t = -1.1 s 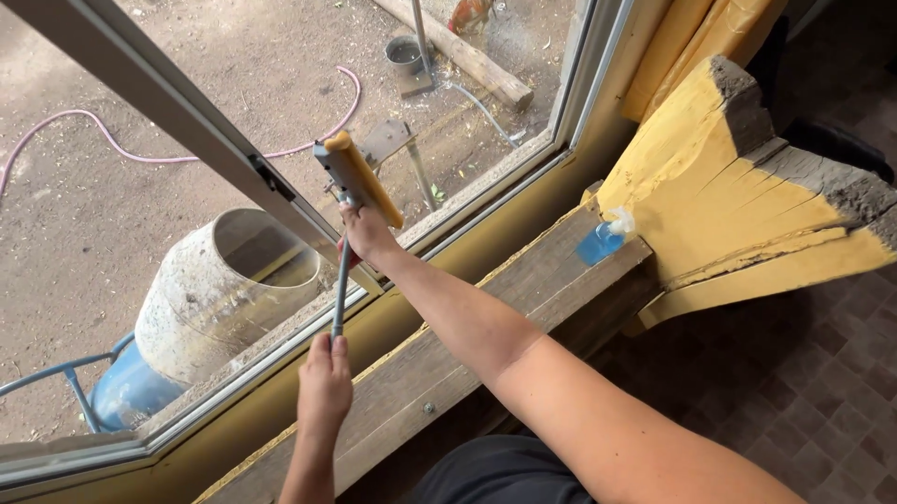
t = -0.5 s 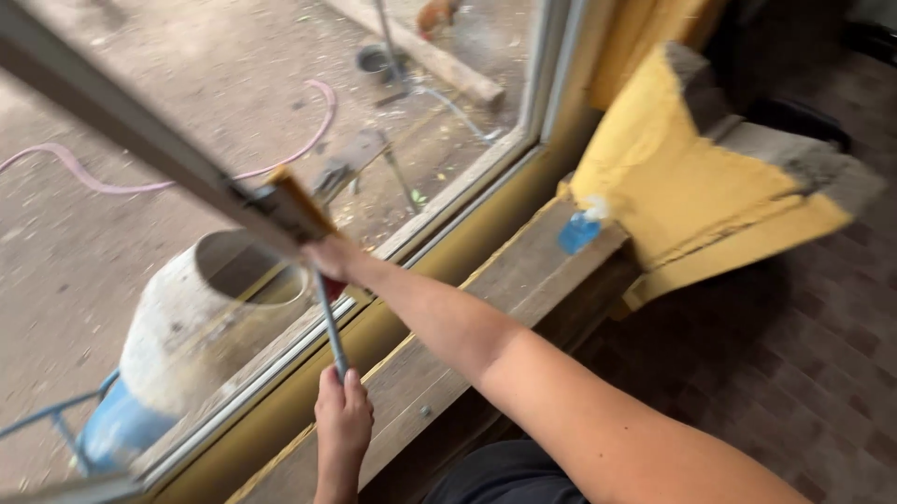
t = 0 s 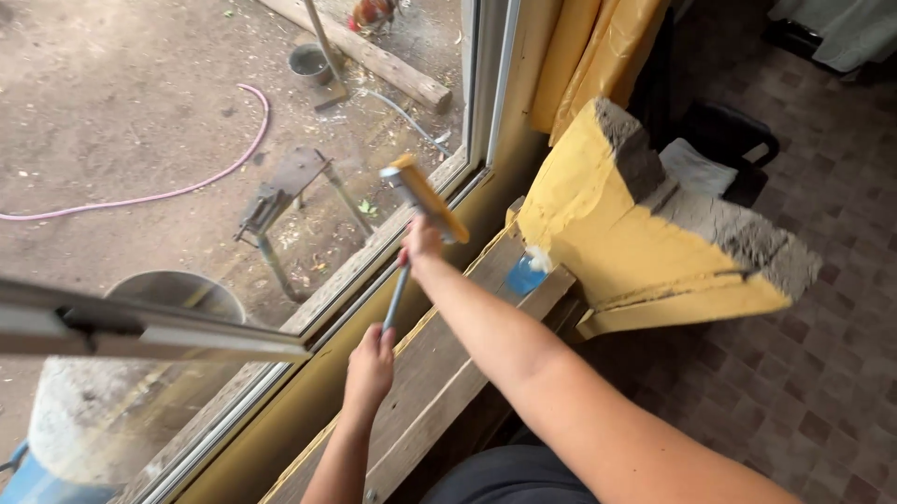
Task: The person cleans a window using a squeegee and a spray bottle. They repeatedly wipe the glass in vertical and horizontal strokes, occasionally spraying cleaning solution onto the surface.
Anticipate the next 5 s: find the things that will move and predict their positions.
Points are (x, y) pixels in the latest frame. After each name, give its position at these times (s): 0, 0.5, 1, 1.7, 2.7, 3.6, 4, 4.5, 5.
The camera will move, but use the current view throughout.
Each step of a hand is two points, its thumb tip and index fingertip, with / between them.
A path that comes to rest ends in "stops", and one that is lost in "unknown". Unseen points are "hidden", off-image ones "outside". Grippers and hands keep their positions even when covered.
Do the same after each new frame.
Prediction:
squeegee with yellow sponge and grey handle: (423, 207) (476, 128) (474, 121) (420, 177) (315, 290) (282, 326) (275, 328) (281, 327) (317, 297)
left hand: (390, 332)/(393, 335) (445, 239)/(447, 241) (449, 226)/(450, 232) (397, 291)/(403, 297) (311, 418)/(322, 426) (331, 441)/(339, 455) (333, 442)/(345, 454) (331, 440)/(339, 467) (348, 387)/(355, 383)
right hand: (416, 218)/(406, 229) (475, 144)/(460, 154) (473, 136)/(459, 146) (423, 188)/(412, 198) (314, 296)/(308, 311) (285, 330)/(283, 361) (282, 337)/(282, 359) (288, 338)/(289, 357) (319, 308)/(322, 321)

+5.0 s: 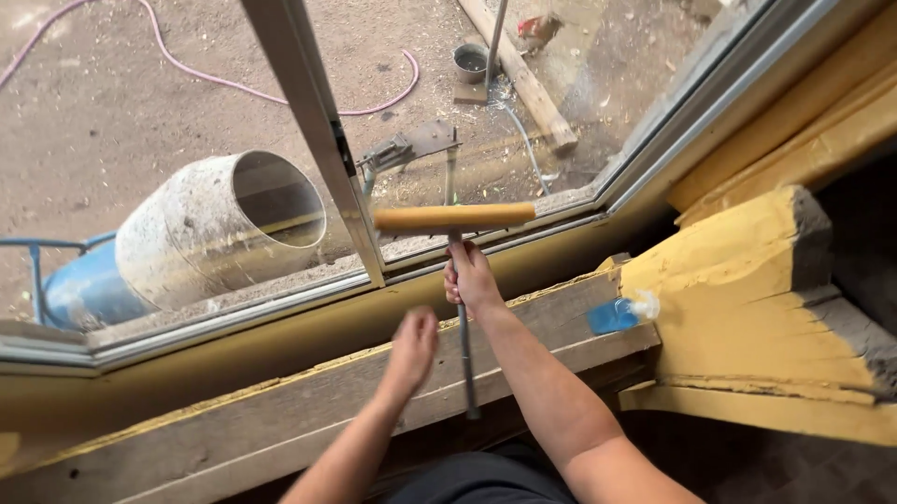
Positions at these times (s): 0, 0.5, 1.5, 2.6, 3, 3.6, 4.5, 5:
squeegee with yellow sponge and grey handle: (454, 230) (468, 246) (446, 192) (439, 229) (441, 232) (407, 238) (414, 330) (413, 421)
blue spray bottle with white trigger: (618, 315) (618, 315) (618, 315) (618, 315) (618, 315) (618, 315) (629, 305) (630, 296)
left hand: (433, 317)/(435, 318) (481, 257)/(473, 260) (451, 200)/(459, 202) (444, 234)/(450, 237) (444, 241)/(453, 247) (423, 239)/(445, 250) (406, 436)/(400, 443) outside
right hand: (452, 238)/(445, 251) (475, 271)/(464, 271) (472, 292)/(467, 321) (468, 316)/(467, 343) (461, 334)/(471, 352) (478, 321)/(492, 343) (641, 305)/(672, 296) (636, 285)/(647, 287)

